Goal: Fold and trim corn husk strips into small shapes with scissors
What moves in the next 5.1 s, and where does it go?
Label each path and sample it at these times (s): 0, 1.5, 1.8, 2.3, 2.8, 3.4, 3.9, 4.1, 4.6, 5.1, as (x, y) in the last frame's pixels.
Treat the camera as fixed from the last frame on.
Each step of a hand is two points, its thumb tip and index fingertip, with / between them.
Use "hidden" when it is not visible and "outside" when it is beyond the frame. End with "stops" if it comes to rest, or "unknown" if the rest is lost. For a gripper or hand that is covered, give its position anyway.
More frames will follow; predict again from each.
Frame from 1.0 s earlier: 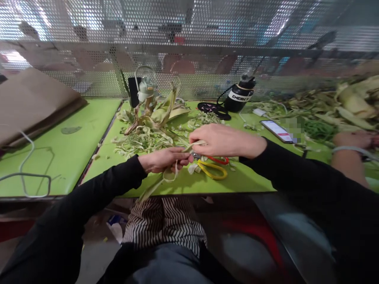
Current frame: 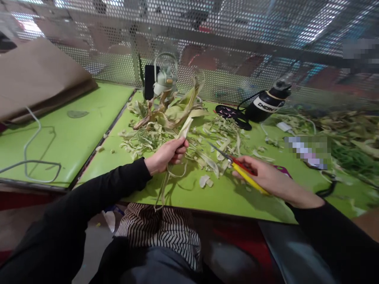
bunch of pale green corn husk strips: (175, 150) (172, 172) (180, 161) (173, 148) (167, 148) (168, 148) (169, 148) (170, 150) (168, 147) (184, 128)
left hand: (185, 137)/(186, 146) (189, 139)/(188, 150) (185, 131)/(188, 142) (166, 117)/(172, 125) (160, 111)/(167, 122) (161, 111)/(168, 123) (163, 111)/(169, 123) (162, 111)/(169, 123) (158, 111)/(164, 119) (189, 146)/(193, 150)
right hand: (229, 172)/(232, 168) (232, 167)/(239, 167) (195, 152)/(192, 155) (172, 160)/(172, 164) (170, 159)/(175, 159) (170, 159)/(173, 159) (170, 158)/(176, 163) (170, 160)/(176, 159) (169, 160)/(170, 167) (183, 149)/(184, 156)

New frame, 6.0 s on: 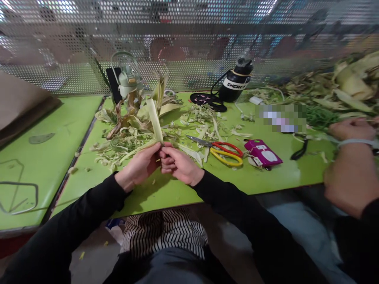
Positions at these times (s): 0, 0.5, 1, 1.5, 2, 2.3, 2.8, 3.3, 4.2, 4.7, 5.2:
bunch of pale green corn husk strips: (156, 125) (132, 113) (106, 100) (97, 97) (111, 100) (116, 101) (122, 102) (153, 107) (141, 105) (127, 103) (162, 119)
thin corn husk strand: hidden hidden hidden (159, 153) (176, 136) (191, 124) (182, 118) (161, 121) (151, 136) (154, 138) (155, 140)
right hand: (158, 148)/(164, 157) (174, 155)/(171, 153) (181, 118)/(181, 116) (162, 149)/(163, 150) (176, 131)/(178, 135) (193, 117)/(194, 121) (182, 124)/(188, 128) (161, 120)/(165, 125) (146, 139)/(148, 133) (160, 140)/(164, 146) (154, 140)/(158, 143)

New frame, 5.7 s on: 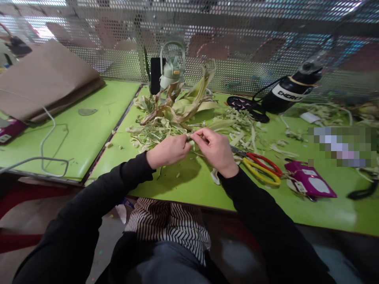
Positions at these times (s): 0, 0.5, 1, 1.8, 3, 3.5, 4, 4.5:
bunch of pale green corn husk strips: (207, 126) (179, 113) (225, 104) (168, 100) (192, 114) (176, 110) (199, 116) (200, 119)
thin corn husk strand: (189, 137) (196, 127) (196, 135) (194, 139) (202, 130) (185, 139) hidden hidden
left hand: (187, 143)/(183, 148) (158, 130)/(153, 135) (191, 131)/(189, 142) (171, 103)/(163, 120) (191, 135)/(193, 139) (183, 129)/(188, 133) (194, 142)/(197, 148) (194, 144)/(198, 151)
right hand: (191, 134)/(192, 139) (218, 127)/(215, 136) unknown

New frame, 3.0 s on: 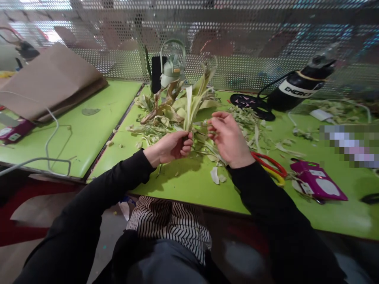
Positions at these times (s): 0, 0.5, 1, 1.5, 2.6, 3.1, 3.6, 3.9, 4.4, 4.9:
bunch of pale green corn husk strips: (190, 113) (174, 109) (198, 115) (198, 118) (200, 121) (200, 123) (193, 124) (190, 122) (206, 120) (223, 124)
thin corn husk strand: (200, 129) (183, 138) hidden hidden hidden hidden hidden hidden hidden hidden
left hand: (190, 134)/(191, 137) (182, 128)/(186, 131) (193, 140)/(196, 147) (194, 143)/(197, 150) (196, 145)/(198, 153) (194, 140)/(201, 153) (194, 141)/(200, 150) (196, 138)/(202, 148) (193, 139)/(195, 148) (199, 153)/(196, 160)
right hand: (209, 118)/(212, 118) (181, 145)/(187, 145) (196, 127)/(198, 133) (197, 128)/(201, 131) (204, 123)/(207, 126) (205, 124)/(211, 122) (198, 130)/(202, 125) (190, 139)/(195, 131) (195, 129)/(196, 141) (213, 118)/(206, 120)

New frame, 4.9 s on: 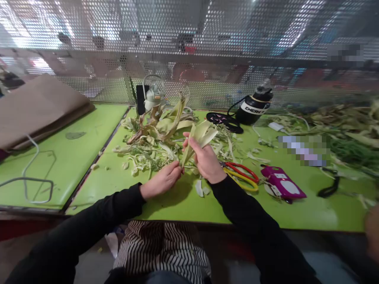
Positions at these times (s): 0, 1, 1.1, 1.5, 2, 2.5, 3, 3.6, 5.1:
bunch of pale green corn husk strips: (197, 140) (195, 144) (195, 144) (196, 142) (165, 123) (161, 123) (171, 123) (160, 121) (166, 132)
left hand: (182, 167)/(180, 174) (185, 179)/(186, 179) (187, 176)/(188, 180) (189, 168)/(188, 179) (168, 145)/(170, 151) (165, 144)/(168, 150) (170, 147)/(173, 150) (161, 140)/(163, 145) (172, 146)/(173, 152)
right hand: (188, 136)/(184, 138) (188, 133)/(187, 138) (188, 133)/(187, 139) (189, 132)/(186, 139) (176, 147)/(176, 157) (167, 155)/(169, 156) (170, 155)/(170, 155) (177, 151)/(174, 152) (167, 155)/(176, 159)

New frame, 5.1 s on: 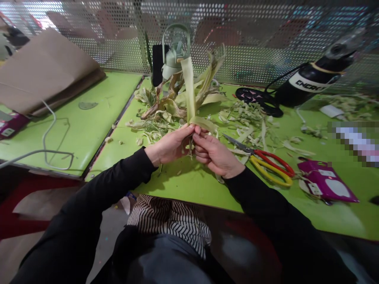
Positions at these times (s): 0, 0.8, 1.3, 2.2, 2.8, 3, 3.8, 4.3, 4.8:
bunch of pale green corn husk strips: (191, 106) (207, 120) (220, 125) (225, 124) (233, 154) (264, 141) (274, 91) (216, 120) (211, 108)
thin corn husk strand: (192, 139) hidden hidden (199, 133) (215, 139) (213, 138) (203, 129) (194, 140) (202, 141)
left hand: (195, 125)/(196, 132) (198, 141)/(193, 147) (201, 140)/(197, 146) (194, 136)/(198, 141) (196, 148)/(194, 151) (204, 143)/(202, 154) (195, 124)/(192, 143) (190, 130)/(190, 137) (199, 136)/(196, 139)
right hand: (191, 135)/(200, 141) (192, 136)/(190, 138) (196, 128)/(195, 134) (200, 126)/(202, 136) (227, 125)/(227, 134) (217, 136)/(210, 144) (202, 139)/(205, 148) (196, 147)/(196, 155) (204, 144)/(202, 144)

